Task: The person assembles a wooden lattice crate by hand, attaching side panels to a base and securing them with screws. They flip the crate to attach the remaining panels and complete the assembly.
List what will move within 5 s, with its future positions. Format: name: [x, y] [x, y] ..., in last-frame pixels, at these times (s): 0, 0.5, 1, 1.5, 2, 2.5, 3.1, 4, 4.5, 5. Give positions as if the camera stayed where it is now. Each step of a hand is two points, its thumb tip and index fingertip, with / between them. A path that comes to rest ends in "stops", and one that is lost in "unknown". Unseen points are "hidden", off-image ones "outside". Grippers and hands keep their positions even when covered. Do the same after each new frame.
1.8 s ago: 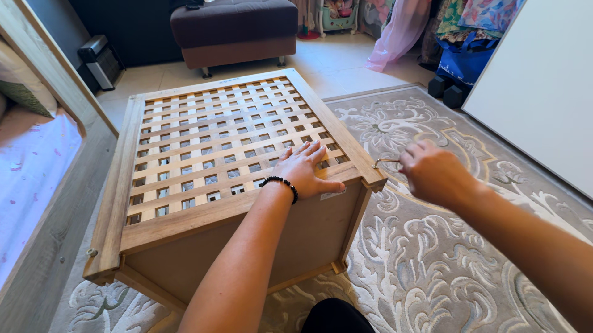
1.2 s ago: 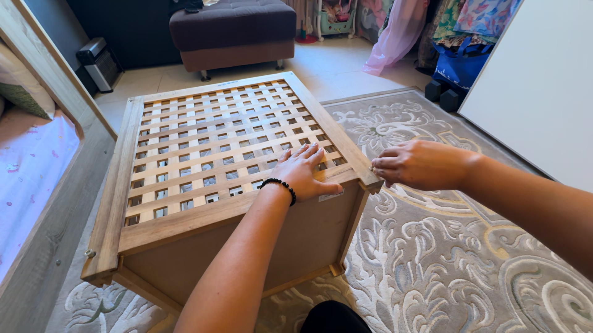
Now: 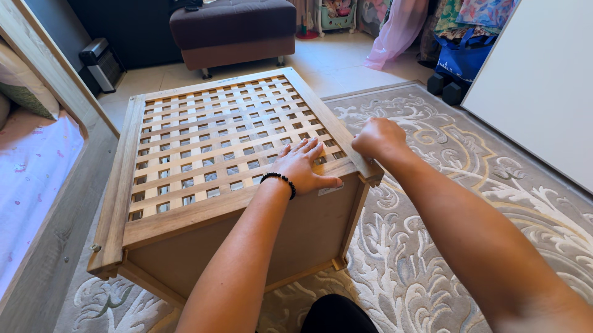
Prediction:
small metal hex key: hidden hidden hidden [131, 201] [135, 212] [116, 222] [118, 224] [121, 222] [149, 208] [134, 203]
left hand: [340, 187]/[319, 143] [333, 187]/[313, 147] [183, 185]/[157, 155] [148, 229]/[130, 192] [148, 231]/[132, 189] [143, 230]/[136, 193] [143, 231]/[139, 195] [179, 243]/[123, 193] [188, 229]/[131, 191] [159, 235]/[125, 192]
right hand: [356, 139]/[367, 138] [358, 135]/[372, 138] [231, 145]/[230, 140] [149, 193]/[134, 194] [149, 196]/[142, 200] [124, 210]/[116, 212] [133, 207]/[122, 216] [175, 230]/[159, 227] [107, 204]/[109, 195] [138, 190]/[150, 185]

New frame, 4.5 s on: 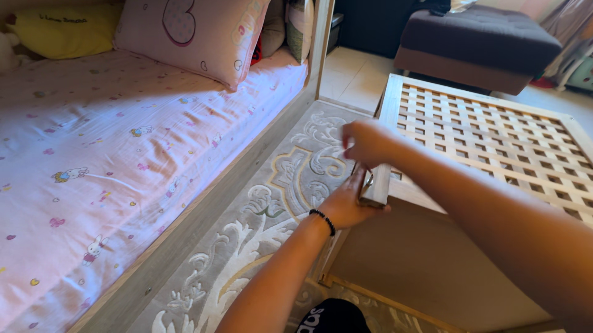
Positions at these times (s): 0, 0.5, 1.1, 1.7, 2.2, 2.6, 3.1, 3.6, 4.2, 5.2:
small metal hex key: [369, 176] [371, 167] [371, 167] [370, 168] [372, 173] [364, 178] [365, 171] [365, 164] [361, 179] [358, 179]
left hand: [388, 211]/[360, 155] [359, 201]/[354, 153] [359, 195]/[368, 177] [361, 205]/[355, 158] [358, 204]/[355, 155] [356, 200]/[353, 156] [358, 198]/[359, 178] [361, 203]/[356, 157] [357, 201]/[352, 156] [362, 201]/[366, 178]
right hand: [344, 156]/[347, 149] [382, 159]/[391, 160] [360, 194]/[352, 187] [380, 155]/[386, 166] [402, 190]/[397, 176] [388, 199]/[380, 191] [339, 167]/[341, 161] [374, 165]/[363, 153] [363, 186]/[383, 196] [338, 178]/[348, 175]

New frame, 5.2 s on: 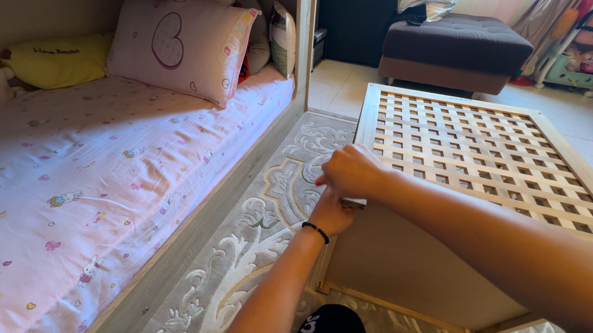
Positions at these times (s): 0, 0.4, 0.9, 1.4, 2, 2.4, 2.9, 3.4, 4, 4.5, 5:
wooden lattice crate: [454, 201] [454, 201] [454, 201] [454, 201] [454, 201] [454, 201] [454, 201] [444, 188] [416, 189] [418, 196] [454, 220]
left hand: [353, 206]/[355, 184] [355, 206]/[352, 177] [352, 208]/[342, 170] [350, 208]/[343, 173] [350, 207]/[342, 166] [351, 209]/[343, 177] [341, 222]/[335, 190] [354, 147]/[345, 143] [356, 136]/[337, 138] [347, 141]/[329, 141] [352, 160]/[332, 145]
right hand: [328, 184]/[337, 181] [327, 160]/[347, 174] [356, 185]/[336, 172] [351, 179]/[334, 169] [348, 184]/[356, 175] [358, 181]/[346, 181] [338, 190]/[337, 178] [520, 145]/[524, 132] [543, 189]/[543, 189] [551, 207]/[542, 208] outside/[589, 211]

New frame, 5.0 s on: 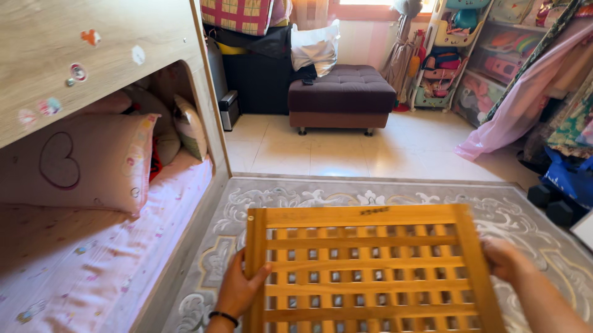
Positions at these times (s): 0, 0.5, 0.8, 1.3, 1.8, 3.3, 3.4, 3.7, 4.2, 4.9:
wooden lattice crate: [366, 277] [376, 326] [354, 325] outside outside outside outside outside outside hidden
left hand: [266, 263]/[248, 246] [221, 223]/[249, 229] [227, 311]/[224, 274] outside outside outside outside outside unknown
right hand: [468, 237]/[456, 240] [516, 308]/[498, 301] [518, 310]/[500, 310] outside outside outside outside outside outside unknown

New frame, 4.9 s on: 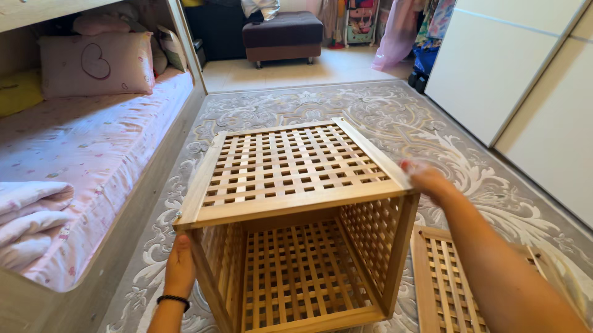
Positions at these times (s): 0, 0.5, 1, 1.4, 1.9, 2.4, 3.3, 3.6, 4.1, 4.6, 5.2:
wooden lattice crate: [296, 222] [301, 238] [293, 233] stops
small metal hex key: hidden hidden hidden hidden hidden hidden [435, 242] [432, 238] [430, 241] [437, 237] [443, 232]
left hand: [183, 238]/[188, 229] [193, 300]/[187, 297] [285, 234]/[282, 209] [399, 261]/[393, 223] [402, 263]/[407, 215] [409, 259]/[411, 220] [418, 264]/[414, 226] [418, 262]/[412, 224] [415, 261]/[409, 222] [415, 272]/[391, 213] [419, 275]/[385, 213]
right hand: [406, 163]/[401, 167] [415, 225]/[413, 210] [466, 228]/[467, 227] [454, 263]/[454, 263] [460, 311]/[457, 305] [461, 323]/[456, 315] [438, 243]/[436, 241] [460, 260]/[440, 238] [447, 268]/[433, 248] [433, 263]/[440, 254] [440, 216]/[445, 220]

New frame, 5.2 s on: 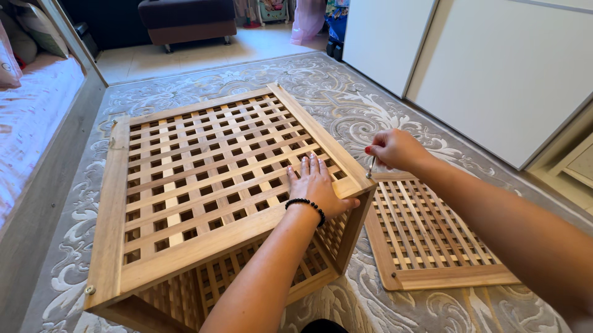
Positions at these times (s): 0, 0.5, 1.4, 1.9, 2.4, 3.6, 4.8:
left hand: [357, 205]/[317, 157] [357, 205]/[316, 155] [353, 204]/[312, 155] [343, 208]/[316, 157] [342, 209]/[314, 158] unknown
right hand: [366, 150]/[371, 154] [374, 171]/[394, 173] [369, 189]/[372, 178] [359, 146]/[369, 162] [371, 168]/[358, 157] [378, 183]/[369, 174] [367, 164]/[360, 157]

